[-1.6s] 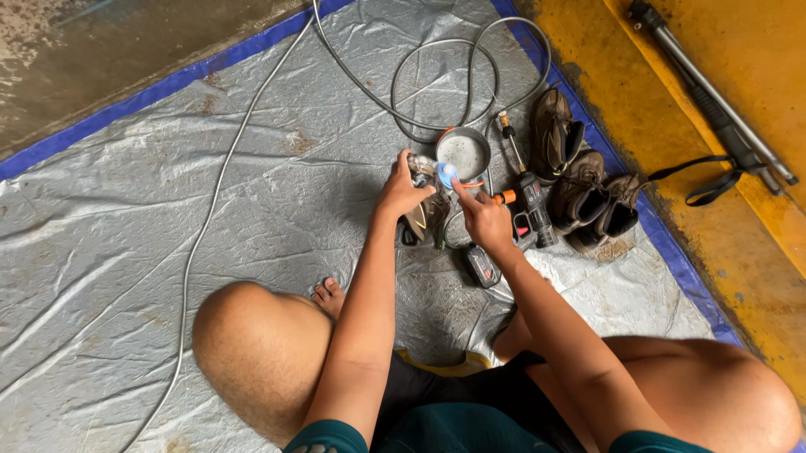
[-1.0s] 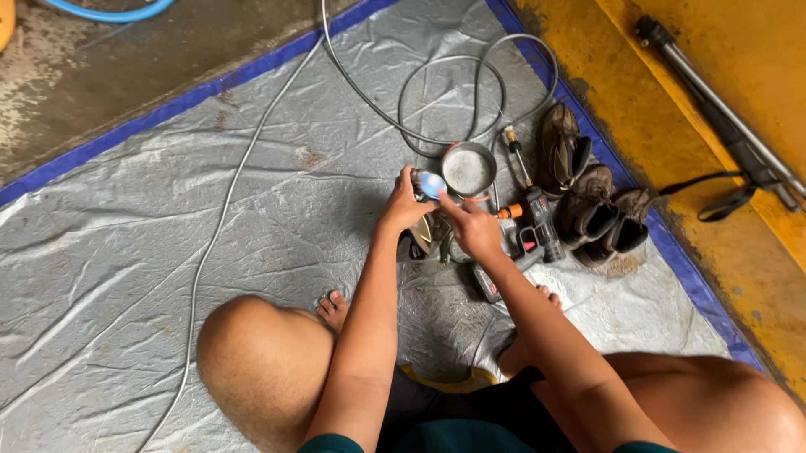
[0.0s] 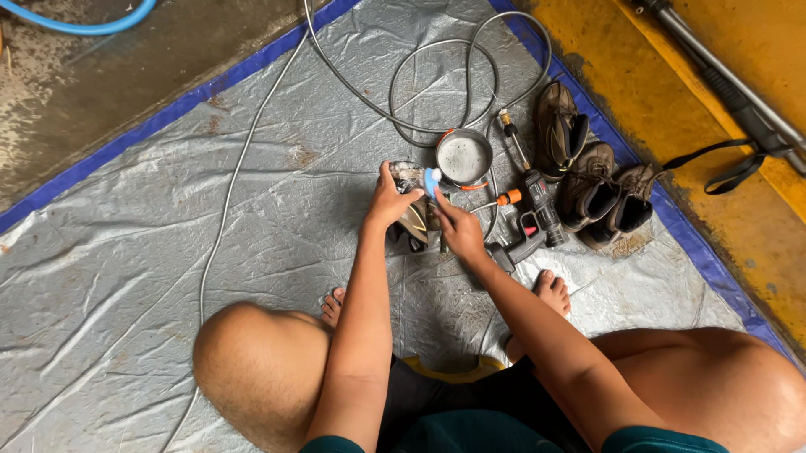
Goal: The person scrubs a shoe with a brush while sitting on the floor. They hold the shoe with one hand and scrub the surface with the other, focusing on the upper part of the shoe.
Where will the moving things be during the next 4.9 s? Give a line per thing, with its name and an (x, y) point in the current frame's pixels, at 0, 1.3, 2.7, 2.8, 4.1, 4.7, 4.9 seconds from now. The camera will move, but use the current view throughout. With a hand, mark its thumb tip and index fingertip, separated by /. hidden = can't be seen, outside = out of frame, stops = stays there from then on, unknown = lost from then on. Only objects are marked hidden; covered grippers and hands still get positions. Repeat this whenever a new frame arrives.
blue scrub brush: (437, 196) (460, 222) (415, 197) (417, 196) (420, 191) (419, 193) (414, 194)
left hand: (421, 193)/(387, 164) (412, 177)/(382, 168) (409, 223)/(401, 179) (411, 222)/(401, 178) (406, 230)/(398, 183) stops
right hand: (435, 213)/(435, 189) (459, 231)/(459, 218) (420, 216)/(409, 195) (421, 213)/(410, 192) (424, 208)/(415, 187) (421, 209)/(411, 192) (419, 210)/(410, 193)

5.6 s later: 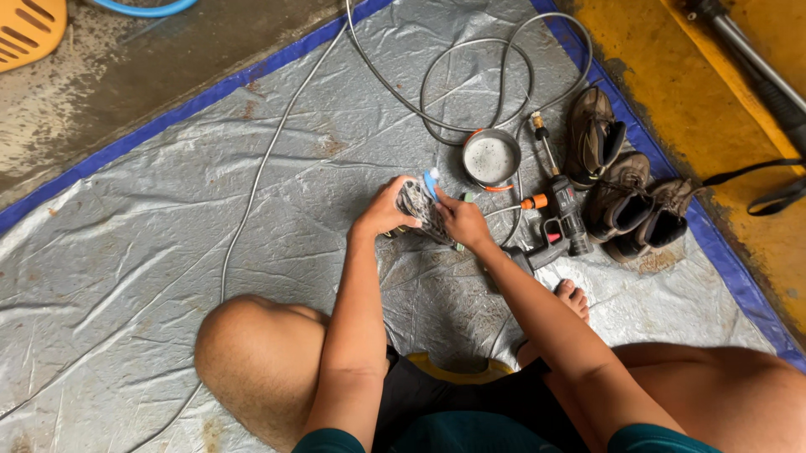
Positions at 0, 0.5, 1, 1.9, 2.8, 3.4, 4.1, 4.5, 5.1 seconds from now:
blue scrub brush: (438, 196) (434, 211) (435, 209) (439, 212) (437, 217) (432, 204) (436, 213) (448, 211) (444, 213)
right hand: (437, 205)/(433, 191) (434, 225)/(427, 207) (432, 223)/(429, 205) (436, 220)/(432, 209) (434, 227)/(430, 214) (434, 215)/(428, 195) (442, 229)/(433, 212) (451, 225)/(443, 209) (448, 224)/(442, 214)

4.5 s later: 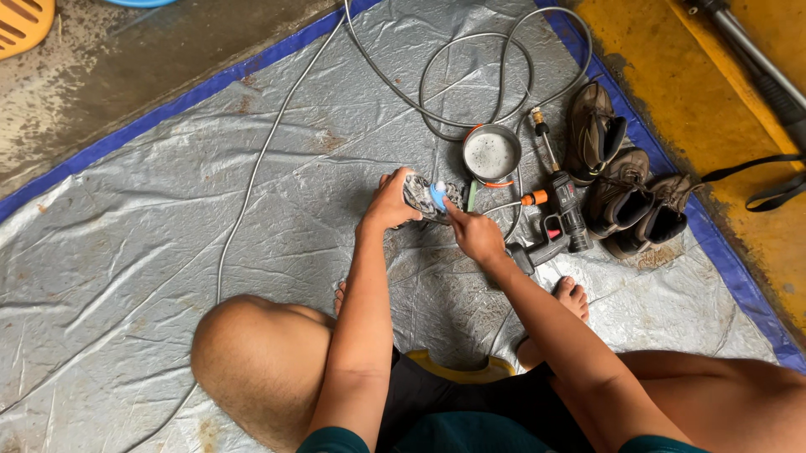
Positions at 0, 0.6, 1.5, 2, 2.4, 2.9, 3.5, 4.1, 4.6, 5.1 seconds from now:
blue scrub brush: (447, 206) (443, 208) (447, 208) (444, 202) (446, 209) (444, 222) (444, 222) (439, 213) (448, 219) (449, 211)
left hand: (418, 223)/(413, 182) (418, 222)/(412, 182) (418, 223)/(412, 182) (419, 226)/(414, 185) (418, 222)/(411, 183) (418, 224)/(411, 182) (418, 225)/(410, 183) (417, 224)/(409, 183) (418, 226)/(409, 185) (424, 205)/(395, 182)
right hand: (450, 221)/(441, 205) (447, 220)/(441, 210) (449, 217)/(442, 208) (445, 213)/(438, 204) (450, 218)/(443, 204) (448, 234)/(439, 218) (447, 236)/(439, 218) (443, 225)/(434, 207) (450, 237)/(443, 221) (448, 230)/(444, 203)

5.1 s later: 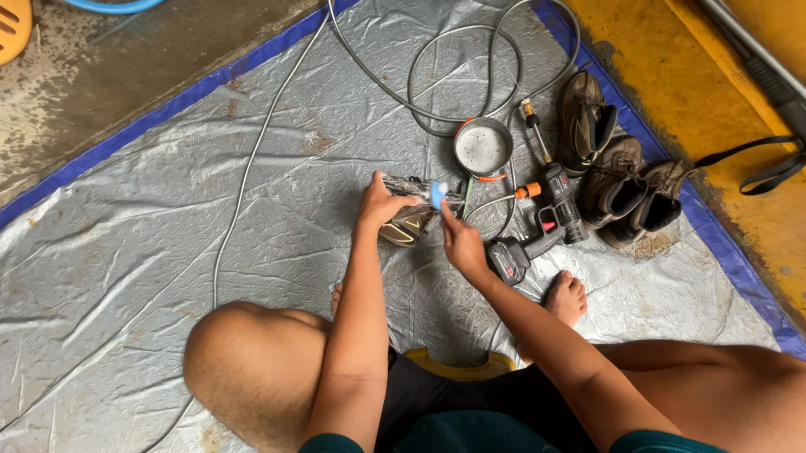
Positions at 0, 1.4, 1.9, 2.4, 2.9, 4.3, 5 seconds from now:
brown hiking shoe: (413, 208) (418, 200) (423, 200) (423, 200) (426, 197) (426, 206) (426, 206)
left hand: (416, 202)/(387, 180) (412, 221)/(398, 180) (416, 224)/(403, 180) (412, 228)/(403, 185) (412, 227)/(408, 184) (407, 234)/(402, 194) (417, 232)/(404, 188)
right hand: (441, 226)/(437, 200) (443, 230)/(437, 221) (443, 227)/(435, 214) (448, 228)/(443, 218) (433, 216)/(430, 200) (442, 225)/(436, 217) (452, 231)/(445, 219)

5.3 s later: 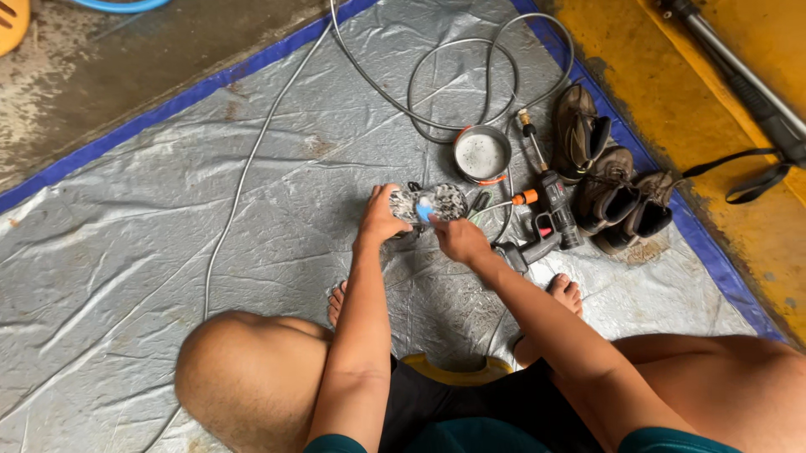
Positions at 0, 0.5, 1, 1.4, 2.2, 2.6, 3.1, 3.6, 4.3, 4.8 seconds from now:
brown hiking shoe: (426, 205) (416, 204) (447, 191) (423, 215) (416, 211) (422, 212) stops
blue scrub brush: (437, 220) (458, 212) (485, 191) (458, 184) (487, 178) (489, 176) (478, 190) (462, 200) (474, 178) (468, 186)
left hand: (413, 232)/(399, 191) (404, 230)/(390, 191) (432, 209)/(414, 190) (417, 191)/(397, 181) (402, 190)/(386, 182) (411, 192)/(394, 183) stops
right hand: (438, 230)/(433, 227) (449, 220)/(456, 196) (465, 175)/(471, 176) (451, 188)/(450, 189) (446, 191)/(463, 184) (447, 195)/(471, 183) (441, 211)/(464, 198) (430, 227)/(449, 212) (432, 198)/(456, 183) (427, 203)/(449, 192)

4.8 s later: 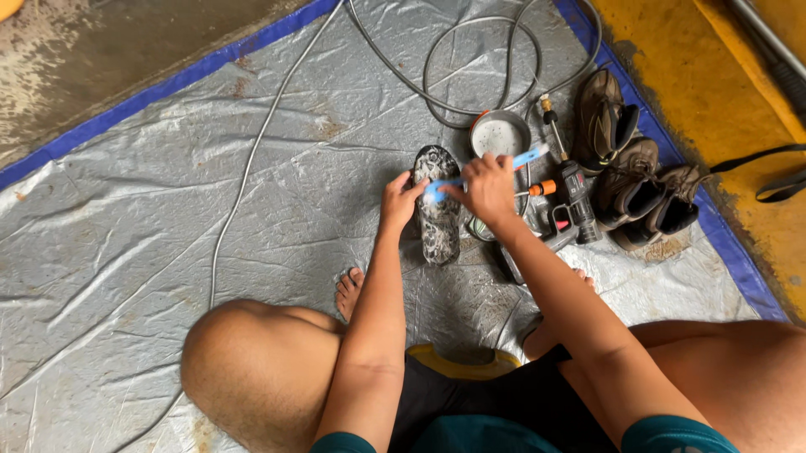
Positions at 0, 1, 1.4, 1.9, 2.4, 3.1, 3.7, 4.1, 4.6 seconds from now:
brown hiking shoe: (438, 205) (437, 209) (436, 210) (444, 210) (445, 212) (444, 216) stops
blue scrub brush: (486, 174) (484, 168) (504, 156) (499, 161) (491, 164) (497, 157) (490, 160) (505, 152) (491, 164)
left hand: (428, 179)/(410, 174) (422, 174)/(417, 175) (420, 175)/(413, 164) (445, 207)/(422, 165) (443, 207)/(424, 162) (452, 199)/(429, 165) (455, 205)/(436, 177) (466, 198)/(442, 166) (456, 202)/(435, 165)
right hand: (443, 190)/(466, 179) (440, 183)/(467, 174) (460, 165)/(487, 159) (453, 167)/(481, 165) (446, 176)/(473, 170) (451, 160)/(483, 161) (443, 168)/(474, 165) (457, 156)/(488, 158) (450, 184)/(476, 173)

